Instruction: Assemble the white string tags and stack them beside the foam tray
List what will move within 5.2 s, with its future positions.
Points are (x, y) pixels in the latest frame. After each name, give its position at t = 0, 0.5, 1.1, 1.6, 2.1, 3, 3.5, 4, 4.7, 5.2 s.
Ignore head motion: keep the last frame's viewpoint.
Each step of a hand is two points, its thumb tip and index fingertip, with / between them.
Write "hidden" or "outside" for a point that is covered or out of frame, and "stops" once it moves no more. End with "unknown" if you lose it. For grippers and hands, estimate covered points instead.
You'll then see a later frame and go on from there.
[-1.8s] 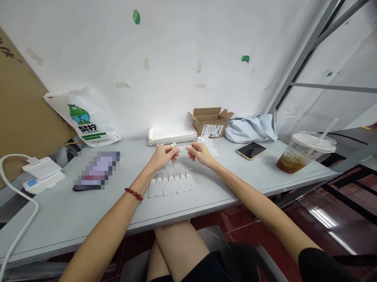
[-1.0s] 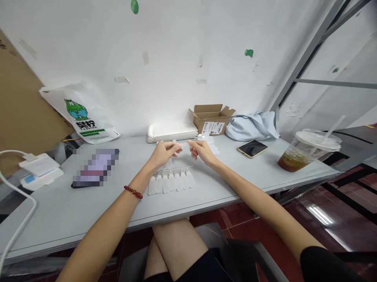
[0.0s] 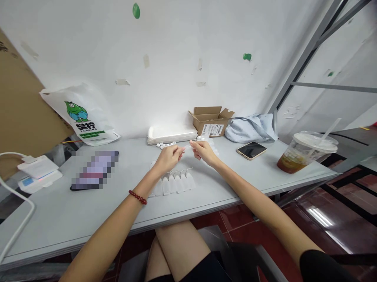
small translucent plastic bottle: (187, 147) (191, 140) (202, 135) (206, 135) (208, 138) hidden hidden hidden hidden hidden
small translucent plastic bottle: (191, 182) (191, 182) (191, 182) (191, 182) (191, 182) (191, 182) (191, 180) (192, 174) (188, 154) (188, 151)
left hand: (185, 147)/(182, 156) (167, 144)/(168, 145) (157, 145)/(153, 139) (151, 145)/(138, 144) (181, 140)/(185, 145) (167, 146)/(169, 146) (166, 151)/(170, 150) (164, 155)/(166, 152) (182, 152)/(179, 152) (182, 148)/(180, 148)
right hand: (189, 140)/(197, 150) (195, 134)/(200, 147) (204, 132)/(204, 135) (209, 134)/(208, 132) (178, 145)/(176, 148) (191, 177)/(203, 180) (191, 183)/(203, 184) (195, 181)/(203, 181) (184, 153)/(189, 150) (189, 152)/(188, 150)

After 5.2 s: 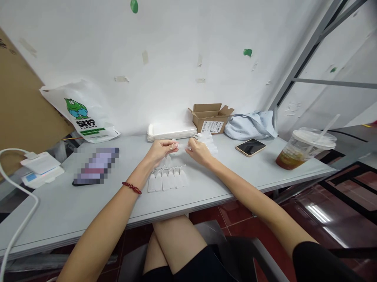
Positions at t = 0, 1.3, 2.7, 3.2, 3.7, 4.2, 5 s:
small translucent plastic bottle: (187, 148) (184, 148) (183, 145) (183, 145) (185, 145) (207, 131) (208, 137)
left hand: (181, 145)/(179, 145) (181, 145)/(179, 146) (183, 147)/(180, 149) (183, 146)/(179, 155) (183, 146)/(177, 154) (159, 147)/(163, 145) (158, 149)/(160, 146)
right hand: (188, 149)/(187, 147) (180, 150)/(187, 149) (184, 143)/(190, 146) (184, 142)/(190, 147) (185, 138)/(194, 145) (208, 130)/(209, 130) (209, 136)/(209, 135)

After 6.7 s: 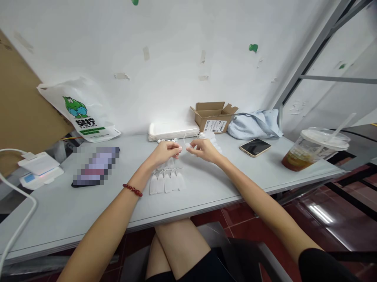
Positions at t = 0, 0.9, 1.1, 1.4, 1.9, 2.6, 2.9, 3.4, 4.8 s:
small translucent plastic bottle: (189, 147) (185, 149) (185, 148) (186, 146) (188, 145) (188, 145) (188, 146) (187, 145) (212, 140)
left hand: (185, 149)/(183, 151) (184, 148)/(183, 152) (186, 148)/(184, 148) (185, 142)/(182, 152) (187, 145)/(185, 149) (187, 144)/(184, 152) (186, 147)/(183, 153) (186, 145)/(183, 154) (154, 148)/(164, 142)
right hand: (187, 150)/(192, 153) (187, 148)/(188, 150) (188, 145)/(191, 152) (189, 143)/(191, 150) (189, 140)/(195, 150) (189, 140)/(195, 150) (188, 141)/(195, 150) (189, 139)/(193, 148) (216, 140)/(216, 139)

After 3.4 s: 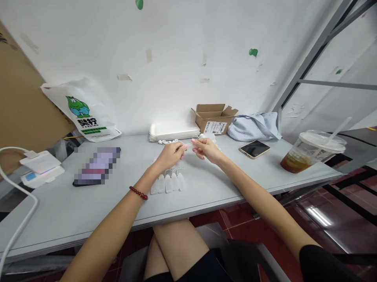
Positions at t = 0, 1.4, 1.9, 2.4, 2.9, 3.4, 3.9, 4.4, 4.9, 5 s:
small translucent plastic bottle: (189, 146) (213, 141) (212, 141) (212, 141) (211, 141) hidden hidden hidden hidden hidden
small translucent plastic bottle: (181, 182) (181, 182) (181, 182) (181, 182) (181, 182) (182, 181) (187, 175) (187, 148) stops
left hand: (188, 145)/(185, 154) (155, 148)/(165, 143) (155, 148)/(163, 143) (155, 146)/(161, 144) (152, 146)/(155, 145) (154, 148)/(153, 149) (166, 141)/(164, 142) (182, 142)/(180, 142) (184, 144)/(184, 145) (184, 145)/(183, 146)
right hand: (191, 140)/(195, 149) (217, 141)/(217, 140) (214, 149)/(217, 145) (214, 148)/(218, 144) (214, 143)/(218, 141) (185, 176)/(196, 177) (184, 176)/(194, 177) (185, 152)/(188, 156) (186, 148)/(187, 155) (186, 147)/(187, 152)

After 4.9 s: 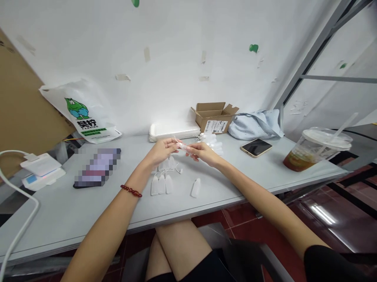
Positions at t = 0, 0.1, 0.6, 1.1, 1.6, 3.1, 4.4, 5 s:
left hand: (183, 144)/(184, 144) (184, 144)/(183, 146) (186, 143)/(185, 145) (187, 147)/(183, 147) (189, 145)/(182, 155) (185, 141)/(184, 151) stops
right hand: (185, 147)/(187, 154) (186, 147)/(187, 152) (188, 144)/(190, 146) (188, 143)/(191, 146) (188, 142)/(190, 147) (188, 144)/(187, 144) (190, 139)/(195, 148) (192, 136)/(203, 145)

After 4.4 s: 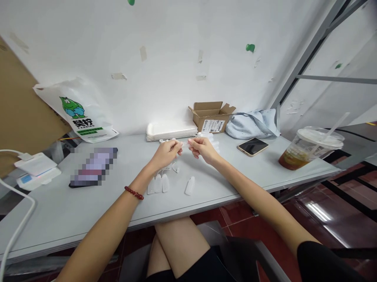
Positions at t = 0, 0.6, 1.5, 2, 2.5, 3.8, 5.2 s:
small translucent plastic bottle: (186, 145) (187, 145) (209, 137) (211, 141) (212, 144) hidden hidden
small translucent plastic bottle: (190, 186) (190, 186) (190, 186) (190, 186) (190, 186) (190, 186) (182, 162)
left hand: (184, 143)/(182, 151) (186, 145)/(182, 153) (168, 146)/(173, 146) (169, 149)/(171, 147) (171, 143)/(172, 142) (180, 157)/(177, 158) (179, 153)/(182, 155)
right hand: (187, 139)/(192, 147) (189, 136)/(199, 144) (213, 136)/(212, 135) (214, 148)/(216, 145) (215, 151)/(219, 145) (197, 189)/(188, 188) (185, 165)/(187, 159)

